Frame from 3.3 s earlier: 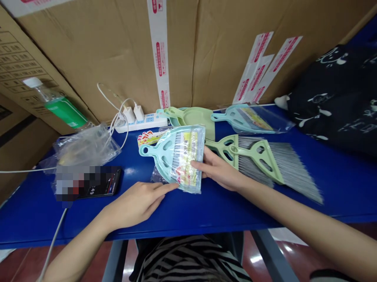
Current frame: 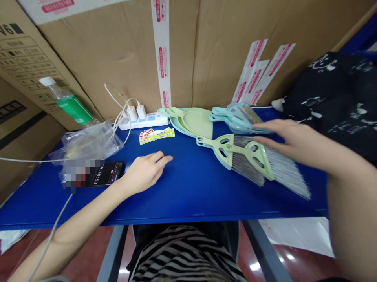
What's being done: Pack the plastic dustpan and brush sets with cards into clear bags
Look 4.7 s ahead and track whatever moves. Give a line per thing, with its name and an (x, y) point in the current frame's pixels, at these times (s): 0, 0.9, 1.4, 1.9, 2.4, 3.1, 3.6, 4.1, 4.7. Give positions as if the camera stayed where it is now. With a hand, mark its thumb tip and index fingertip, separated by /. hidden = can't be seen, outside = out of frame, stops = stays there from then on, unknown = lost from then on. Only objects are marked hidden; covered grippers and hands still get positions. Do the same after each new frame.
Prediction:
green dustpan: (196, 122) (200, 120) (175, 138) (176, 173) (167, 161) (170, 177) (174, 176) (174, 180) (171, 182)
green brush with gray bristles: (267, 162) (266, 153) (272, 151) (234, 144) (177, 168) (173, 173) (174, 175) (173, 178) (171, 178)
left hand: (162, 164)/(172, 159) (192, 130)/(192, 132) (165, 153)/(167, 159) (171, 198)/(174, 200) (143, 165)/(149, 169) (153, 171)/(151, 176) (154, 171)/(151, 177) (147, 170)/(148, 177) (143, 172)/(146, 179)
right hand: (249, 135)/(245, 130) (261, 157)/(250, 154) (271, 156)/(261, 150) (231, 160)/(218, 149) (166, 178)/(154, 172) (175, 196)/(160, 174) (176, 199)/(160, 178) (175, 196)/(160, 177) (154, 140)/(155, 142)

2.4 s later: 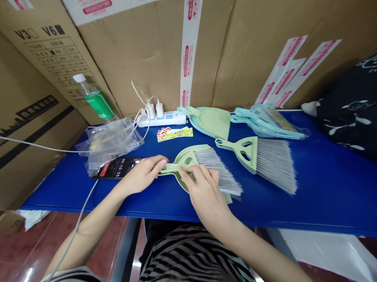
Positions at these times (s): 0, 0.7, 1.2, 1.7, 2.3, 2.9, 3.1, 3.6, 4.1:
green dustpan: (192, 158) (195, 175) (198, 175) (196, 178) (194, 180) stops
green brush with gray bristles: (197, 167) (192, 171) (193, 173) (191, 176) (190, 176) stops
yellow and white product card: (175, 133) (175, 133) (175, 133) (175, 133) (175, 133) (165, 132) (172, 137) (201, 159) (206, 175)
left hand: (166, 160)/(169, 165) (177, 167)/(172, 173) (178, 168)/(171, 173) (168, 166)/(169, 173) stops
right hand: (188, 176)/(176, 168) (196, 194)/(180, 171) (197, 198)/(180, 175) (197, 194)/(180, 174) (172, 137)/(173, 139) (172, 134)/(172, 139) (178, 130)/(178, 135) (213, 162)/(204, 168) (206, 184)/(201, 164)

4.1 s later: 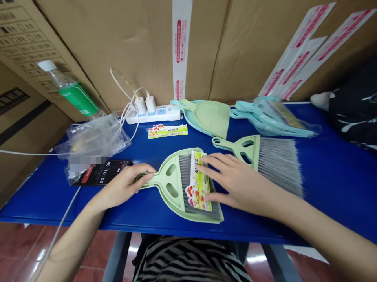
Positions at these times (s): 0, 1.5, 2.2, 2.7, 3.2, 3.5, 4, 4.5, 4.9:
green dustpan: (187, 188) (194, 193) (193, 189) (206, 186) (210, 168) (204, 173) (197, 179) (183, 179) (184, 182)
green brush with gray bristles: (181, 183) (187, 187) (185, 184) (195, 180) (202, 160) (196, 166) (190, 172) (178, 170) (178, 172)
yellow and white product card: (200, 183) (204, 189) (203, 187) (219, 180) (228, 161) (219, 167) (214, 173) (200, 174) (201, 177)
clear plastic bag: (97, 139) (92, 141) (128, 147) (133, 151) (135, 161) (133, 160) (145, 163) (157, 172) (157, 178)
left hand: (155, 176)/(157, 180) (117, 155)/(124, 150) (144, 169)/(154, 169) (150, 174)/(158, 174) (157, 172)/(149, 170) (147, 172)/(146, 178) (156, 175)/(154, 184) (141, 162)/(146, 163) (138, 161)/(136, 153)
right hand: (200, 194)/(195, 169) (201, 151)/(198, 157) (204, 169)/(195, 145) (210, 165)/(199, 151) (220, 146)/(212, 134) (212, 153)/(204, 142) (209, 158)/(201, 145) (200, 162)/(194, 148) (202, 163)/(192, 148)

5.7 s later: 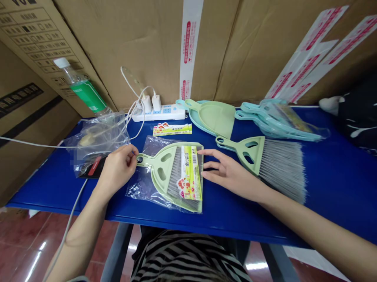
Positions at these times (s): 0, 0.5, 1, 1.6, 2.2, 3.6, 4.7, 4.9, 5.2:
green dustpan: (175, 178) (164, 174) (160, 174) (160, 174) (161, 169) (188, 164) stops
green brush with gray bristles: (171, 170) (161, 168) (157, 168) (157, 168) (157, 162) (188, 156) stops
yellow and white product card: (190, 173) (180, 170) (176, 169) (172, 170) (173, 169) (189, 171) stops
clear plastic bag: (165, 174) (165, 174) (167, 174) (168, 175) (174, 175) (189, 164) stops
left hand: (133, 159)/(136, 159) (122, 153)/(129, 157) (119, 154)/(126, 160) (120, 153)/(126, 160) (165, 203)/(172, 198) (164, 178)/(165, 184) (163, 173)/(185, 170) (163, 173)/(182, 171) (158, 172)/(172, 171)
right hand: (200, 174)/(194, 156) (200, 178)/(187, 168) (200, 177)/(181, 172) (187, 187)/(177, 176) (208, 161)/(191, 162) (213, 177)/(209, 182) (207, 172)/(189, 174) (208, 173)/(192, 174) (217, 174)/(206, 178)

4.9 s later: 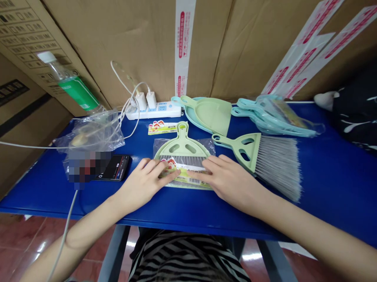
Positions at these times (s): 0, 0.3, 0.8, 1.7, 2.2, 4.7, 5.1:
green dustpan: (184, 162) (184, 162) (184, 162) (182, 163) (184, 165) (274, 105) (279, 107)
green brush with gray bristles: (183, 155) (183, 155) (184, 155) (181, 156) (181, 157) (270, 102) (276, 103)
yellow and white product card: (185, 173) (186, 173) (185, 172) (184, 173) (188, 174) (287, 100) (293, 106)
clear plastic bag: (184, 164) (186, 164) (185, 164) (184, 165) (185, 167) (280, 103) (286, 105)
green brush with gray bristles: (256, 153) (256, 153) (256, 153) (256, 153) (256, 153) (256, 153) (271, 159)
left hand: (159, 173)/(178, 170) (153, 172)/(168, 171) (150, 173)/(153, 176) (150, 170)/(151, 174) (151, 178)/(158, 181) (166, 156)/(175, 153) (195, 137)/(205, 124)
right hand: (204, 172)/(189, 173) (213, 173)/(202, 177) (217, 173)/(221, 183) (212, 172)/(213, 168) (208, 161)/(210, 156) (286, 110)/(280, 112) (235, 154)/(251, 160)

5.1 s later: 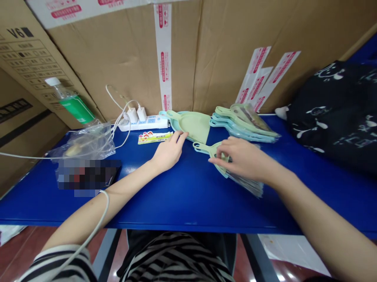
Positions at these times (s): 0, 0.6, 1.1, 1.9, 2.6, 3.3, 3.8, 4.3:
green dustpan: (194, 125) (193, 123) (167, 153) (164, 173) (174, 176) (174, 176) (174, 176) (173, 180)
green brush with gray bristles: (223, 159) (225, 151) (231, 145) (175, 161) (169, 171) (169, 171) (168, 172) (168, 176)
left hand: (177, 146)/(186, 134) (181, 135)/(185, 138) (155, 173)/(161, 175) (128, 155)/(134, 157) (141, 164)/(146, 170) (145, 169)/(150, 173) stops
right hand: (208, 158)/(221, 163) (219, 155)/(226, 163) (225, 144)/(229, 151) (170, 170)/(168, 173) (173, 195)/(160, 174) (172, 195)/(158, 177) (173, 196)/(158, 179) (180, 173)/(170, 161)

